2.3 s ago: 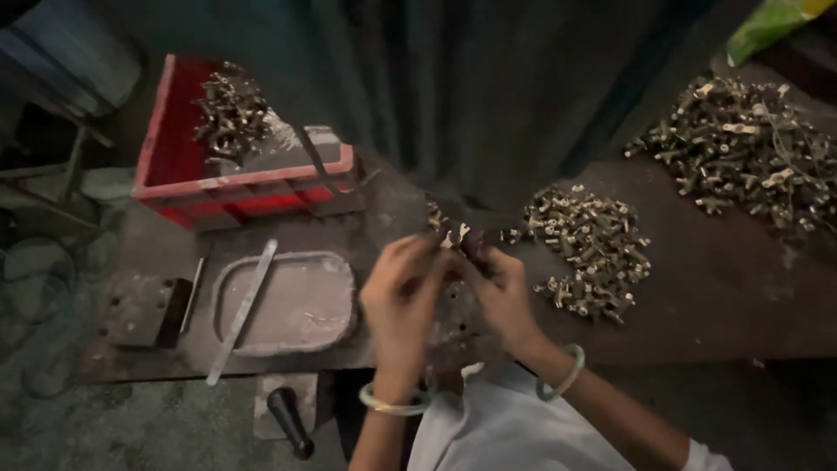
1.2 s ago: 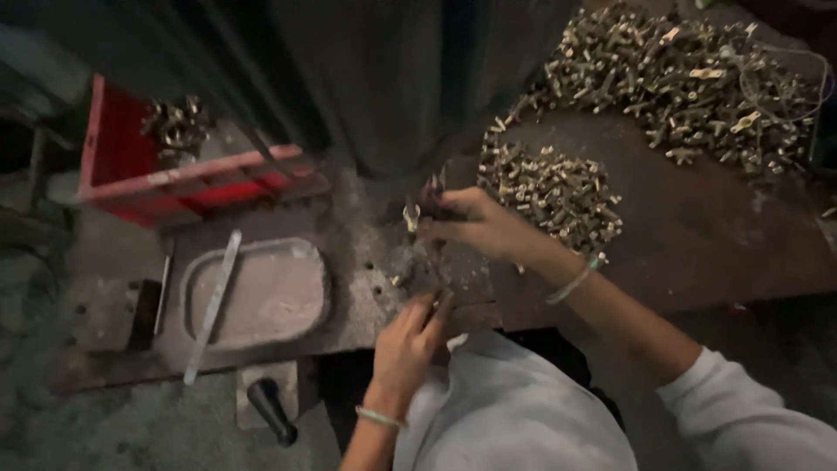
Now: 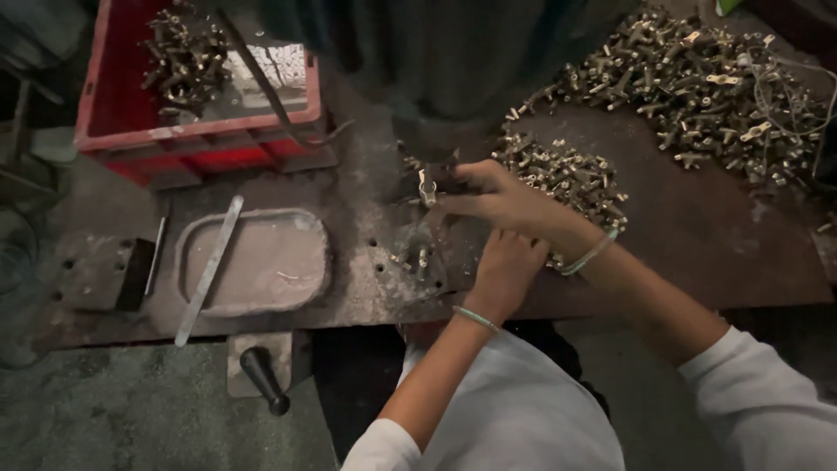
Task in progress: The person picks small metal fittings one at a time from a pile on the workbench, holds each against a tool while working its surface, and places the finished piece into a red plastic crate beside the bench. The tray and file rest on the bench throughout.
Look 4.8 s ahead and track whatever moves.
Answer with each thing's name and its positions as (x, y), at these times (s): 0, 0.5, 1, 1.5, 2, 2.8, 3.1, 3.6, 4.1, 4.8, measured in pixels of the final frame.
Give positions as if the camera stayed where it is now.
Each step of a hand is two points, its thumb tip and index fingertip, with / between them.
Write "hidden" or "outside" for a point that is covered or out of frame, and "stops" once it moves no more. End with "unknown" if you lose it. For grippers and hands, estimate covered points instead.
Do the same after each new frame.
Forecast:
dark clamp tool with brass wing piece: (438, 181) (443, 191) (441, 193) (441, 190) (440, 190) (441, 194) (437, 199) (446, 192) (441, 229) (435, 253)
brass T-shaped fitting: (422, 258) (422, 258) (422, 258) (422, 258) (422, 258) (395, 282) (374, 246) (374, 216) (393, 252) hidden
small brass tube: hidden hidden (300, 277) (405, 295) hidden hidden hidden hidden hidden hidden
left hand: (532, 258)/(535, 252) (298, 285)/(299, 271) (296, 275)/(298, 267) (402, 312)/(394, 304) (392, 285)/(379, 275) (397, 294)/(384, 269) (377, 240)/(349, 200) (364, 232)/(316, 207) (392, 255)/(388, 232) (418, 281)/(405, 252)
right hand: (439, 205)/(430, 201) (438, 217)/(430, 206) (437, 217)/(427, 217) (435, 214)/(426, 209) (434, 214)/(426, 210) (434, 219)/(426, 220) (438, 223)/(429, 220) (455, 238)/(450, 209) (442, 251)/(436, 238) (441, 280)/(445, 260)

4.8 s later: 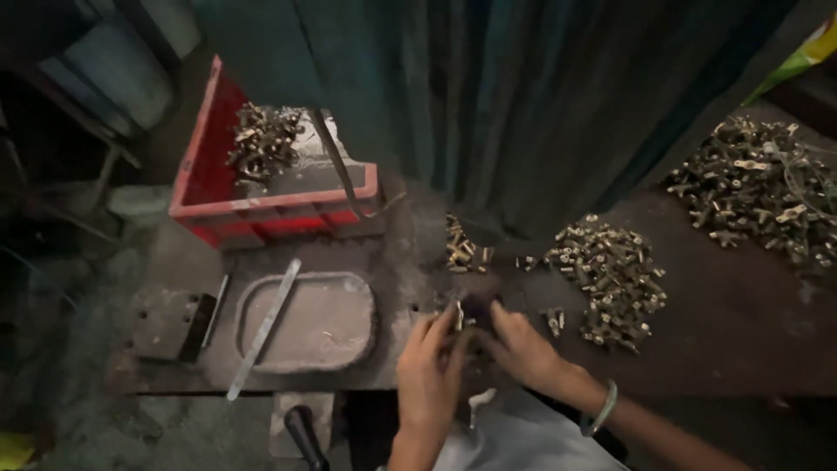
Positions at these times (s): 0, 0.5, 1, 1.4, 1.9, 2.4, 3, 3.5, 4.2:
dark clamp tool with brass wing piece: (475, 309) (487, 265) (503, 252) (491, 258) (494, 251) (488, 258) (492, 258) stops
brass T-shaped fitting: hidden hidden hidden (529, 357) (470, 322) (463, 324) stops
small brass tube: hidden hidden hidden hidden hidden hidden (358, 330) (441, 342) hidden
left hand: (464, 337)/(453, 308) (448, 287)/(442, 269) (550, 339)/(531, 329) (522, 372)/(518, 349) (466, 348)/(464, 319) (547, 383)/(540, 379) (353, 332)/(355, 322) (435, 361)/(430, 355) (442, 326)/(431, 318)
right hand: (480, 336)/(485, 316) (486, 278)/(484, 287) (491, 271)/(488, 277) (492, 270)/(485, 273) (493, 274)/(484, 272) (487, 277)/(476, 273) stops

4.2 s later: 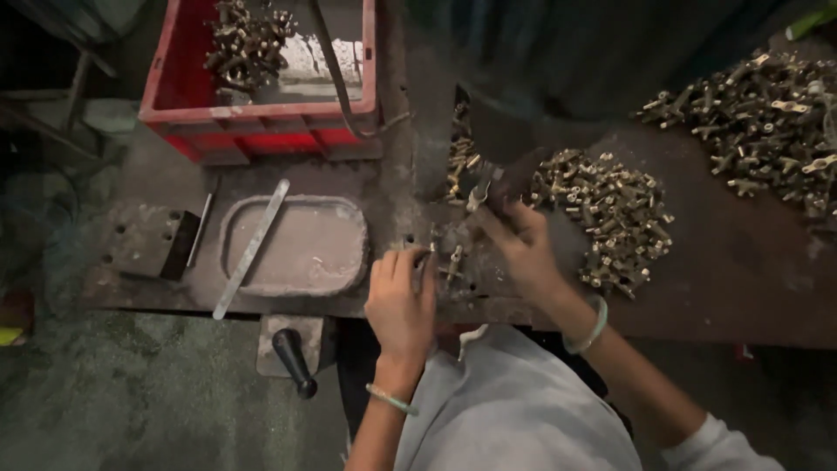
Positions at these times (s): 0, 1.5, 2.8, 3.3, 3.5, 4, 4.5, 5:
dark clamp tool with brass wing piece: (492, 194) (477, 265) (491, 203) (500, 190) (499, 189) (489, 195) (489, 190) (485, 187)
brass T-shaped fitting: hidden hidden hidden (532, 281) (511, 297) (485, 268) (478, 263) (468, 263)
left hand: (431, 263)/(421, 255) (459, 281)/(453, 265) (549, 278)/(555, 264) (526, 278)/(527, 265) (512, 305)/(516, 287) (499, 299)/(498, 264) (491, 304)/(494, 274) (469, 285)/(472, 255)
right hand: (481, 218)/(473, 211) (477, 297)/(480, 287) (478, 220)/(477, 222) (489, 211)/(486, 219) (491, 210)/(484, 209) (487, 217)/(478, 212) (479, 216)/(472, 209) (479, 214)/(469, 207)

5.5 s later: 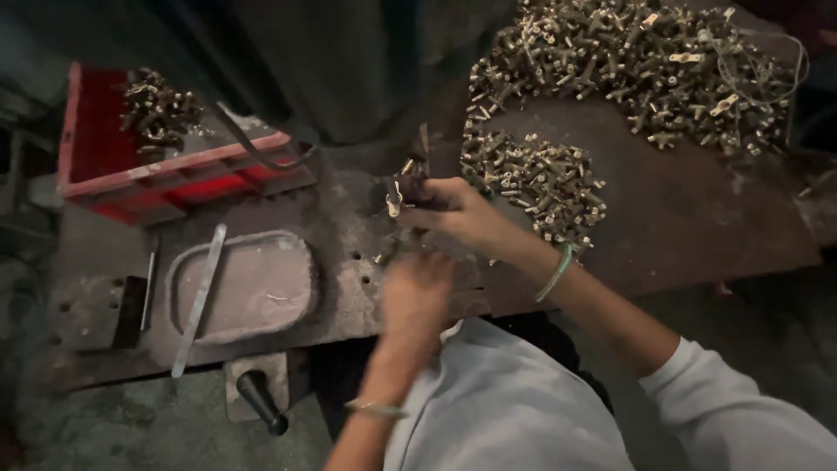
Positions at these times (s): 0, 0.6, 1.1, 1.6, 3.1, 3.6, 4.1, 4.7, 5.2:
dark clamp tool with brass wing piece: (408, 192) (411, 204) (415, 201) (411, 204) (414, 204) (422, 249) (407, 263) (414, 215) (422, 208)
brass T-shaped fitting: (401, 273) (395, 280) (395, 280) (395, 280) (337, 235) (368, 266) (304, 264) hidden hidden
small brass tube: hidden hidden (287, 297) (391, 312) hidden hidden hidden hidden hidden
left hand: (450, 305)/(454, 259) (297, 304)/(295, 282) (282, 298)/(281, 289) (389, 330)/(381, 323) (337, 255)/(302, 221) (375, 269)/(367, 241) (308, 270)/(308, 255) (376, 233)/(368, 207) (549, 213)/(547, 205)
right hand: (403, 218)/(394, 214) (409, 227)/(403, 228) (413, 227)/(406, 224) (411, 226)/(402, 222) (421, 232)/(412, 220) (423, 267)/(422, 265) (427, 293)/(412, 286) (418, 232)/(418, 243) (422, 225)/(418, 226)

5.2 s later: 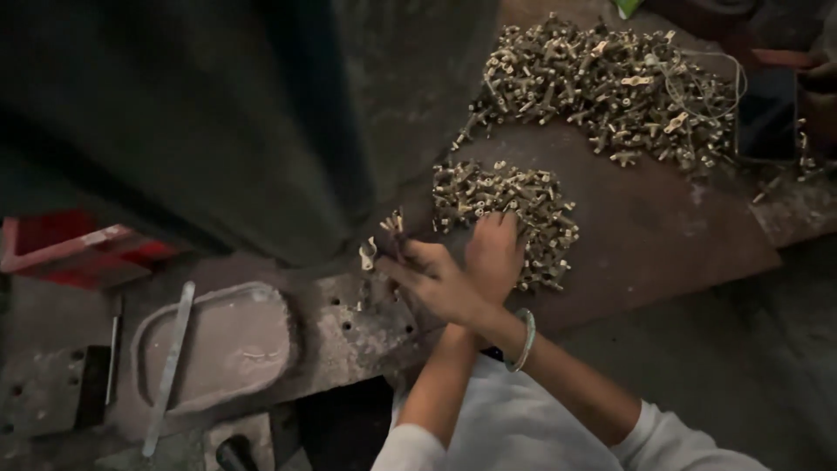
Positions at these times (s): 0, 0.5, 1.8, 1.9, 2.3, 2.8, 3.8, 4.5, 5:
dark clamp tool with brass wing piece: (383, 249) (376, 244) (377, 240) (385, 246) (379, 245) (382, 244) (378, 253) (381, 259) (395, 291)
brass T-shaped fitting: hidden hidden (373, 319) (373, 319) (373, 319) (373, 319) (373, 319) (346, 340) (346, 320)
left hand: (513, 239)/(511, 231) (439, 324)/(445, 333) (417, 351)/(418, 335) (331, 368)/(330, 348) (254, 367)/(256, 351) (324, 370)/(320, 359) (354, 321)/(342, 310) (346, 353)/(325, 328) (339, 332)/(334, 302)
right hand: (385, 266)/(381, 267) (378, 266)/(375, 264) (382, 263)/(377, 265) (385, 266)/(377, 256) (378, 268)/(369, 266) (383, 266)/(375, 261) (374, 272)/(368, 275) (380, 279)/(371, 270) (399, 308)/(395, 305)

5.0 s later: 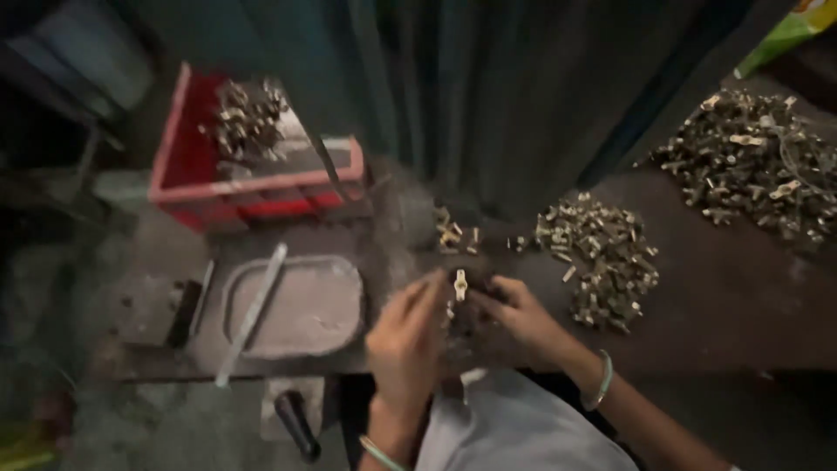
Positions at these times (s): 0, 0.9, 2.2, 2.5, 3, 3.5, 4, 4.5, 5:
dark clamp tool with brass wing piece: (472, 281) (471, 270) (480, 229) (477, 230) (479, 228) (469, 240) (478, 234) stops
brass T-shaped fitting: hidden hidden (523, 314) (480, 322) (448, 288) (439, 313) stops
small brass tube: hidden hidden hidden hidden hidden hidden hidden (354, 305) (428, 341)
left hand: (436, 299)/(443, 269) (457, 291)/(450, 265) (520, 315)/(525, 305) (489, 336)/(489, 310) (451, 322)/(444, 278) (570, 289)/(571, 279) (332, 317)/(330, 302) (341, 314)/(344, 305) (427, 359)/(417, 348)
right hand: (473, 298)/(468, 295) (467, 293)/(462, 287) (475, 251)/(465, 248) (479, 247)/(463, 240) (474, 249)/(471, 256) (464, 263)/(464, 263) (472, 254)/(464, 254) stops

